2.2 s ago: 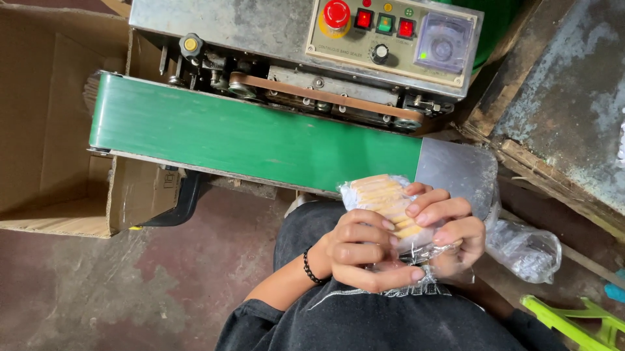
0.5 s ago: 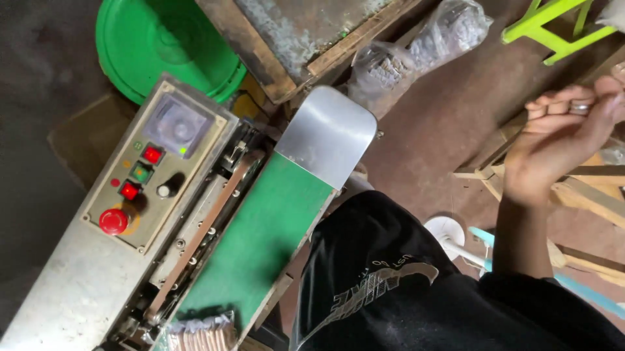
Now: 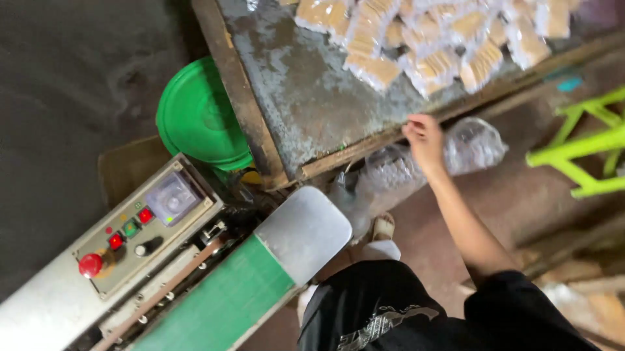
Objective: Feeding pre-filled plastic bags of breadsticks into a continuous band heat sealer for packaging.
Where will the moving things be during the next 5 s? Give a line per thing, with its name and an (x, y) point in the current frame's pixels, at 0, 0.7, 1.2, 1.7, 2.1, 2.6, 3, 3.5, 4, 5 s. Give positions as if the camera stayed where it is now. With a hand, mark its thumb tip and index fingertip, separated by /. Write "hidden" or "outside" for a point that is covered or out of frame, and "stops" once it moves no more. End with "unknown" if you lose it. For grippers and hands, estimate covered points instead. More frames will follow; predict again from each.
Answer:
clear bag of breadsticks: (372, 69) (355, 96) (322, 148) (264, 274) (261, 284) (265, 279) (254, 287) (257, 280) (242, 283) (228, 290)
right hand: (403, 129)/(408, 118) (341, 70)/(355, 74) (328, 128)/(333, 121) (275, 218)/(275, 215) (269, 226)/(266, 227) (270, 227)/(268, 222) (266, 235)/(265, 227) (259, 226)/(264, 228) (249, 224)/(252, 228) (242, 226)/(245, 223)

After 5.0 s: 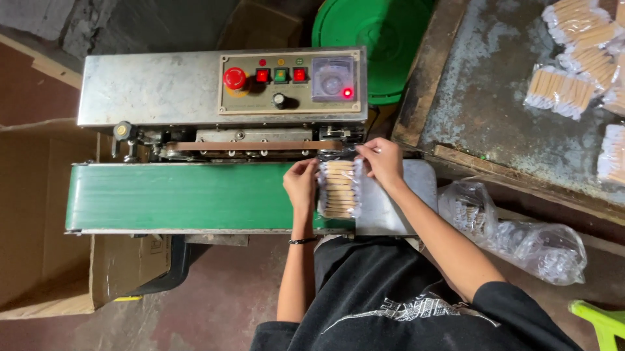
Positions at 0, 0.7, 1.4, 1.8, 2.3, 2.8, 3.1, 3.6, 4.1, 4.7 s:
clear bag of breadsticks: (339, 187) (274, 193) (274, 193) (274, 193) (274, 193) (274, 193) (274, 193) (274, 193) hidden hidden
clear bag of breadsticks: (559, 92) (572, 91) (464, 191) (456, 179) (403, 217) (362, 208) (352, 201) (326, 190) (406, 194) (406, 194)
left hand: (316, 162)/(315, 161) (263, 226)/(253, 222) (466, 159)/(468, 157) (438, 200)/(426, 183) (390, 185)/(382, 170) (351, 171)/(341, 156) (352, 173)/(353, 174) (325, 165)/(329, 166) (296, 185)/(282, 175) (377, 203)/(362, 187)
right hand: (359, 148)/(362, 148) (550, 85)/(584, 77) (448, 218)/(449, 198) (440, 186)/(461, 153) (415, 187)/(410, 180) (378, 169)/(376, 168) (377, 160)/(378, 168) (367, 147)/(370, 152) (545, 145)/(555, 136) outside

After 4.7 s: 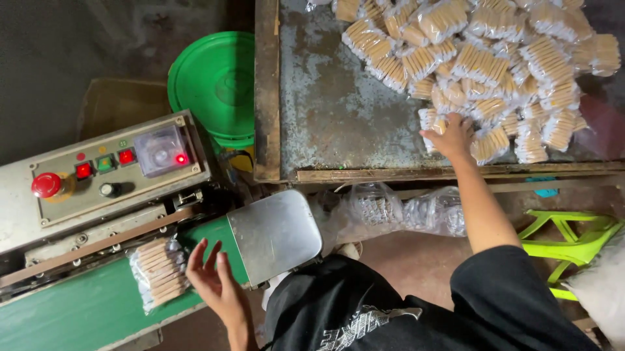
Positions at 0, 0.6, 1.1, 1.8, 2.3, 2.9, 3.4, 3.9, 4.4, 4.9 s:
clear bag of breadsticks: (448, 127) (455, 126) (316, 196) (182, 270) (167, 266) (142, 263) (120, 265) stops
clear bag of breadsticks: (431, 131) (431, 131) (431, 131) (431, 131) (431, 131) (431, 131) (431, 131) (389, 135) (341, 143) (279, 227)
left hand: (217, 258)/(200, 247) (235, 243)/(218, 229) (336, 203)/(315, 184) (228, 232)/(222, 222) (202, 228)/(213, 222) (191, 229)/(200, 230) (144, 265)/(134, 260) (151, 284)/(133, 281) (226, 228)/(218, 216) (267, 197)/(268, 191)
right hand: (425, 131)/(448, 118) (451, 121)/(447, 127) (341, 172)/(342, 171) (245, 215)/(245, 216) (234, 205)/(240, 205) (216, 202)/(221, 204) (346, 136)/(352, 128) (402, 121)/(409, 117) (351, 129)/(359, 124) (285, 202)/(283, 179)

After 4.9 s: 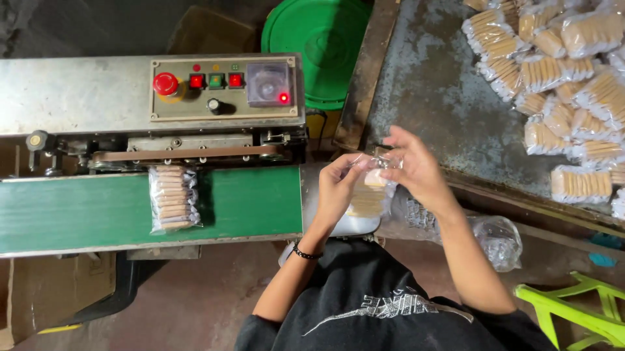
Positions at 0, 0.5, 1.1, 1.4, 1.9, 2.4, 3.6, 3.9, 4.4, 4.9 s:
clear bag of breadsticks: (368, 193) (332, 201) (301, 192) (282, 189) (252, 193) stops
clear bag of breadsticks: (581, 184) (581, 184) (581, 184) (581, 184) (581, 184) (574, 186) (446, 152) (387, 198) (347, 216) (327, 210)
left hand: (370, 160)/(372, 155) (318, 169)/(320, 173) (285, 167)/(287, 169) (265, 168)/(268, 168) (221, 181)/(217, 175) (217, 220)/(214, 214) (437, 206)/(416, 170) (396, 193)/(396, 181) (337, 186)/(348, 191) (312, 176)/(306, 160)
right hand: (381, 171)/(386, 149) (348, 156)/(339, 167) (307, 154)/(312, 158) (295, 152)/(296, 156) (327, 150)/(324, 158) (583, 174)/(619, 180) (480, 152)/(480, 158) (406, 184)/(403, 185) (352, 190)/(350, 189) (339, 173)/(338, 172)

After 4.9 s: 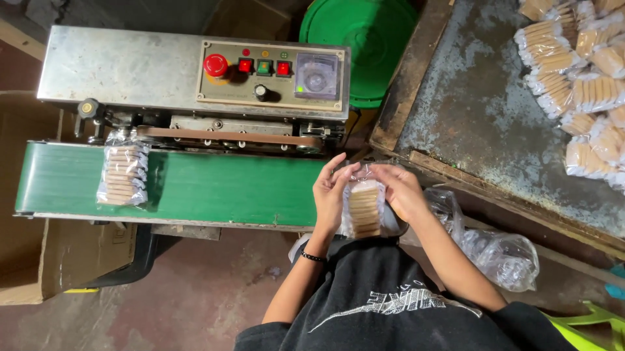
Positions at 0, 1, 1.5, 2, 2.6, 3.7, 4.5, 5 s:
clear bag of breadsticks: (364, 208) (296, 182) (295, 180) (148, 153) stops
clear bag of breadsticks: hidden hidden hidden hidden outside (352, 196) (298, 166) (326, 148)
left hand: (350, 171)/(345, 155) (316, 161)/(317, 160) (285, 161)/(287, 160) unknown
right hand: (375, 172)/(373, 171) (347, 152)/(350, 155) (334, 152)/(338, 153) outside outside (374, 162)/(373, 165) (360, 148)/(357, 146) (555, 48)/(594, 42)

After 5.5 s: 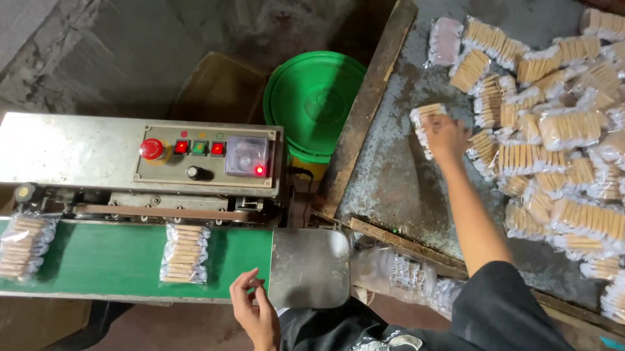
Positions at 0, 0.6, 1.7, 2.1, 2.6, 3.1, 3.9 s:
clear bag of breadsticks: (432, 127) (421, 205) (295, 283) (276, 293) (264, 276) (248, 259) (214, 261)
left hand: (256, 284)/(258, 271) (300, 273)/(303, 260) (267, 239)/(280, 256) (252, 248)/(232, 225) (239, 235)/(254, 237) (241, 254)/(234, 236) (178, 282)/(151, 280)
right hand: (425, 117)/(434, 121) (418, 174)/(422, 175) (302, 260)/(315, 252) (294, 246)/(294, 242) (284, 234)/(288, 232) (275, 220)/(282, 221) (436, 185)/(450, 176)

